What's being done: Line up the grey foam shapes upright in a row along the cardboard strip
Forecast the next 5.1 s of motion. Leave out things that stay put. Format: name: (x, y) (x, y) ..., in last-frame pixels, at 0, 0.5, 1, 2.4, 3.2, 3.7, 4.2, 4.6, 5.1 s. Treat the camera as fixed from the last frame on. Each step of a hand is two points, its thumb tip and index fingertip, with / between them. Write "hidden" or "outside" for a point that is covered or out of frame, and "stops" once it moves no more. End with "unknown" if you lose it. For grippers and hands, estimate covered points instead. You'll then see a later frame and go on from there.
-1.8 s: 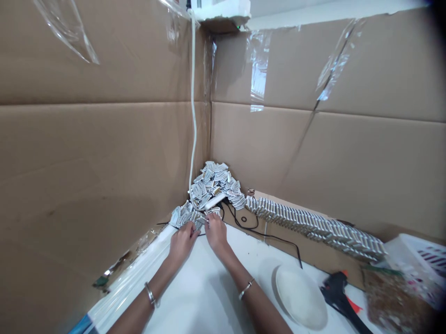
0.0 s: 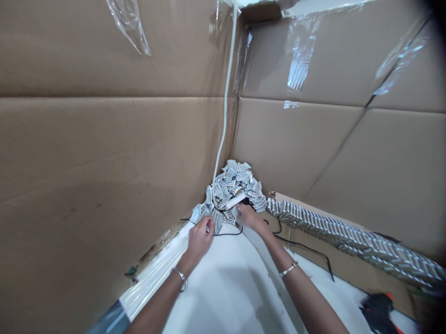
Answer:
bunch of grey foam shapes: (232, 216) (229, 219) (230, 215) (230, 164) stops
right hand: (241, 215)/(233, 214) (230, 224)/(224, 212) (231, 218)/(226, 214) (225, 169)/(230, 149) (232, 167)/(226, 160) (227, 181)/(223, 182) (234, 206)/(233, 204) (230, 184)/(227, 183) (217, 189)/(213, 186)

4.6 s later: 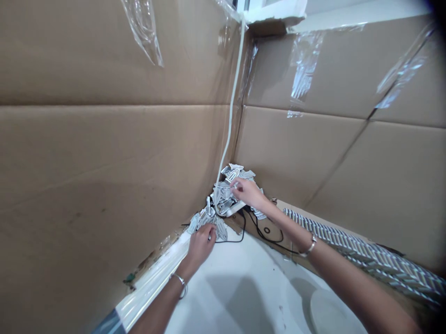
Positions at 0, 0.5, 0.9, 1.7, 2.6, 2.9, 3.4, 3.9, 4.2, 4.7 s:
grey arch-shaped foam piece: hidden hidden hidden hidden (223, 227) (244, 223) (275, 210) stops
left hand: (212, 231)/(217, 231) (209, 227)/(214, 224) (207, 218)/(209, 208) (215, 223)/(219, 224) (229, 240)/(230, 236) (250, 241)/(253, 238) (274, 214)/(274, 213) (274, 214)/(268, 216) stops
right hand: (233, 190)/(229, 189) (219, 196)/(215, 191) (219, 196)/(217, 194) (218, 201)/(214, 199) (308, 186)/(301, 181) (418, 262)/(402, 267) outside outside outside (276, 213)/(274, 206)

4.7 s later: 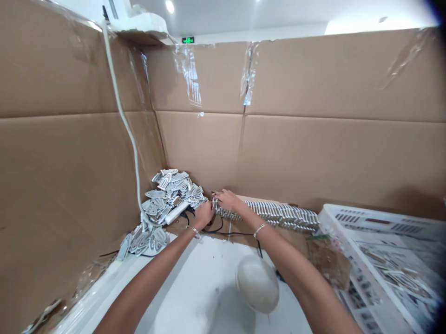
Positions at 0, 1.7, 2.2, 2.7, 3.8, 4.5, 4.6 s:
grey arch-shaped foam piece: (125, 246) (122, 254) (198, 216) (210, 206) stops
left hand: (213, 207)/(212, 209) (120, 260)/(117, 268) (195, 220)/(195, 225) (209, 208)/(209, 210) (205, 211)/(209, 212) (210, 211)/(212, 211) (210, 211)/(211, 212)

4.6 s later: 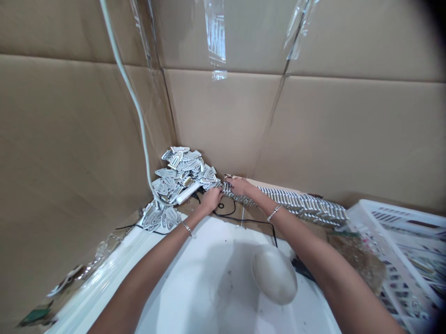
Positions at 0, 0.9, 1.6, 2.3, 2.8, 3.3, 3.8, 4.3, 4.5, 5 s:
grey arch-shaped foam piece: hidden hidden (173, 220) (187, 207) (218, 193) (223, 186) stops
left hand: (222, 194)/(223, 195) (178, 231)/(181, 234) (167, 226)/(178, 219) (187, 208)/(188, 209) (217, 197)/(217, 197) (219, 192)/(219, 188) stops
right hand: (232, 187)/(226, 184) (230, 182)/(225, 183) (223, 183)/(219, 187) (236, 183)/(230, 184) (223, 188)/(220, 187) (226, 186)/(226, 184) (227, 191)/(226, 186) (232, 188)/(224, 188) stops

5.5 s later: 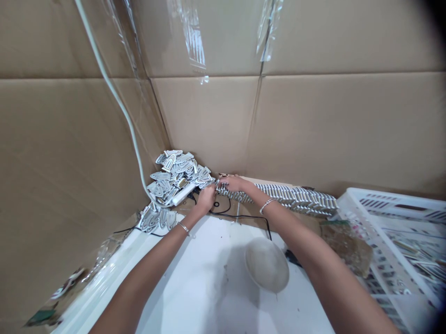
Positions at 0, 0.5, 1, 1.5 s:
left hand: (212, 192)/(216, 191) (212, 192)/(216, 192) (212, 193)/(215, 193) (194, 207)/(197, 197)
right hand: (227, 186)/(218, 187) (220, 189)/(218, 184) (220, 190)/(218, 185) (239, 161)/(232, 161)

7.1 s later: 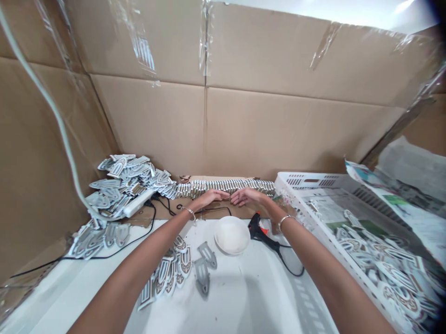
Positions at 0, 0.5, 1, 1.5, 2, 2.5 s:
left hand: (223, 200)/(231, 198) (222, 200)/(230, 197) (198, 223)/(208, 218) (180, 262)/(192, 256) (171, 290)/(180, 246) (176, 281)/(183, 254)
right hand: (235, 199)/(233, 202) (240, 194)/(236, 195) (280, 211)/(278, 213) (293, 219)/(291, 210) (243, 223)/(244, 232) (237, 235)/(235, 235)

